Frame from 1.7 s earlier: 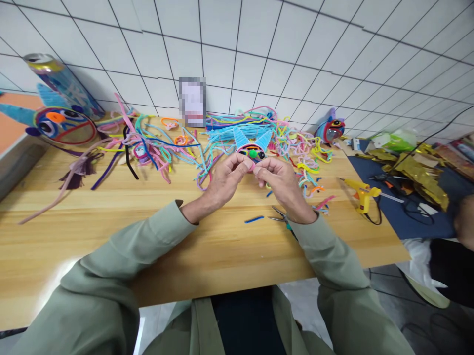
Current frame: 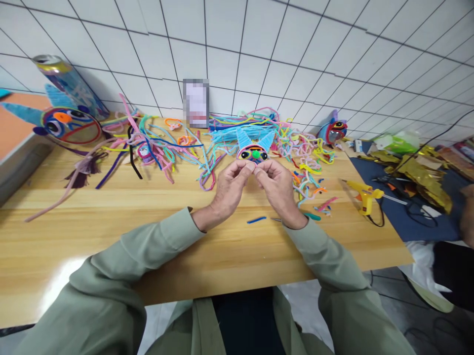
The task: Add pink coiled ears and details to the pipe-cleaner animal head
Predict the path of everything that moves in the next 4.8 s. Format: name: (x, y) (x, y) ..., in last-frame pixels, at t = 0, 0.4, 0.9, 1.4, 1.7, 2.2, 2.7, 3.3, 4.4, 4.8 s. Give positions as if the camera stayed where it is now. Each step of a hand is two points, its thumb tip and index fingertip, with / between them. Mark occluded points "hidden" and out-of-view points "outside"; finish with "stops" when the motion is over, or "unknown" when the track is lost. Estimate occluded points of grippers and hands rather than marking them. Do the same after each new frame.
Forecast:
left hand: (257, 162)/(253, 171) (260, 169)/(257, 174) (258, 168)/(254, 172) (255, 162)/(250, 169) (257, 165)/(253, 169) (260, 165)/(255, 170) (260, 166)/(256, 170) (263, 168)/(260, 166) (256, 167)/(252, 174) (254, 177)/(254, 180)
right hand: (252, 165)/(256, 173) (259, 171)/(263, 175) (260, 170)/(262, 172) (251, 165)/(255, 170) (253, 164)/(255, 169) (258, 162)/(260, 162) (259, 161)/(263, 161) (258, 162)/(265, 160) (257, 165)/(257, 163) (260, 169)/(261, 175)

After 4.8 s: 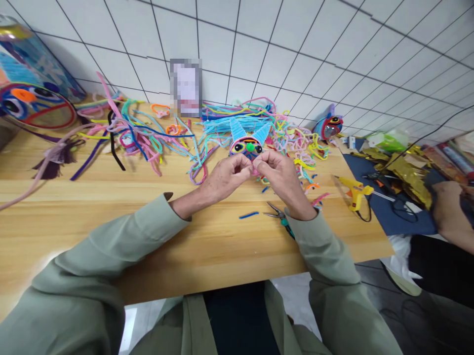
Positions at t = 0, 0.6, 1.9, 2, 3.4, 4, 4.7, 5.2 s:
short pink pipe cleaner: (253, 171) (253, 169) (251, 163) (252, 163) (255, 163) (251, 158) (250, 162) (253, 164)
left hand: (248, 171)/(247, 174) (249, 170)/(251, 173) (259, 164)/(250, 164) (259, 164)/(250, 164) (257, 161)/(248, 169) (251, 158)/(245, 162) (255, 159)/(253, 162) (255, 162)/(252, 163)

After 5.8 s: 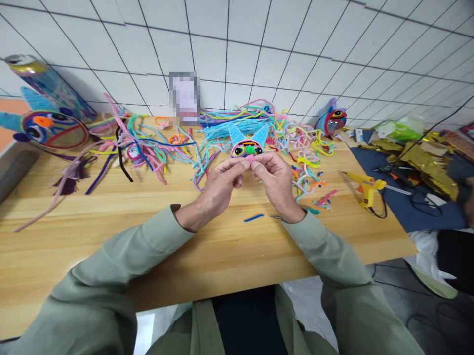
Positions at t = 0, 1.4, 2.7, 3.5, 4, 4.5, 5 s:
left hand: (252, 163)/(249, 165) (252, 158)/(248, 169) (258, 164)/(254, 165) (258, 165)/(256, 166) (258, 165)/(253, 160) (258, 165)/(254, 164) (259, 169)/(253, 168)
right hand: (250, 159)/(251, 163) (250, 162)/(251, 159) (252, 165)/(257, 161) (253, 166)/(258, 162) (252, 165)/(257, 161) (253, 166)/(258, 162) (252, 170)/(258, 166)

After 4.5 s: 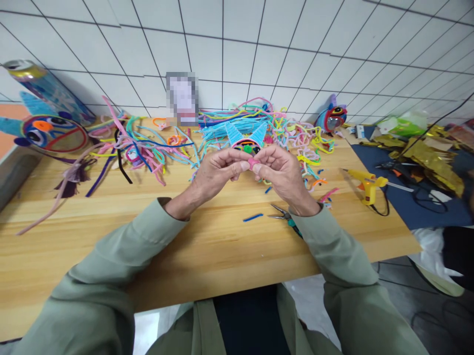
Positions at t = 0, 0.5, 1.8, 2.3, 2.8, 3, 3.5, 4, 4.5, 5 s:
short pink pipe cleaner: (252, 164) (252, 166) (252, 165) (252, 163) (251, 165) (250, 163) (246, 169) (247, 169) (244, 172) (242, 176)
left hand: (254, 165)/(251, 163) (255, 169)/(250, 168) (258, 170)/(249, 165) (257, 168)/(251, 162) (255, 169)/(251, 165) (252, 164)/(250, 161) (249, 167)/(247, 165) (250, 169)/(246, 167) (247, 173)/(244, 169) (242, 177)/(241, 175)
right hand: (249, 166)/(255, 162) (248, 170)/(255, 165) (250, 167)/(254, 163) (250, 164)/(255, 161) (249, 167)/(254, 163) (249, 165)/(254, 161) (244, 170)/(249, 168) (245, 170)/(250, 167) (242, 174)/(248, 172) (240, 178)/(245, 177)

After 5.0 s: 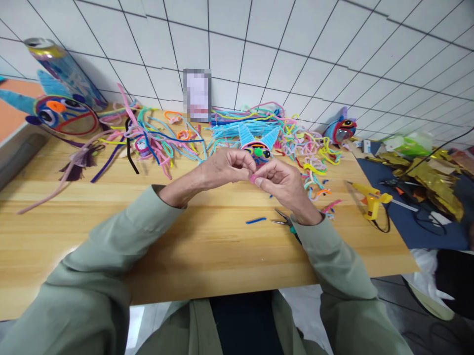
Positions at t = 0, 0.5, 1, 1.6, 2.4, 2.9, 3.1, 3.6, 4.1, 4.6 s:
short pink pipe cleaner: (253, 177) (257, 171) (254, 172) (258, 167) (261, 163) (261, 163) (260, 165) (261, 164) (261, 166) (263, 170)
left hand: (254, 179)/(252, 177) (253, 171)/(254, 174) (251, 171)/(252, 173) (258, 168)/(253, 169) (260, 169)/(255, 169) (265, 166)/(254, 170) (265, 168)/(254, 171) (263, 167)/(260, 169) (265, 168)/(256, 173) (264, 171)/(259, 175)
right hand: (251, 180)/(255, 179) (255, 172)/(261, 172) (251, 174)/(257, 174) (255, 168)/(260, 168) (259, 165)/(263, 163) (260, 166)/(265, 161) (261, 165)/(264, 159) (260, 165)/(261, 162) (262, 163)/(262, 164) (264, 168)/(265, 171)

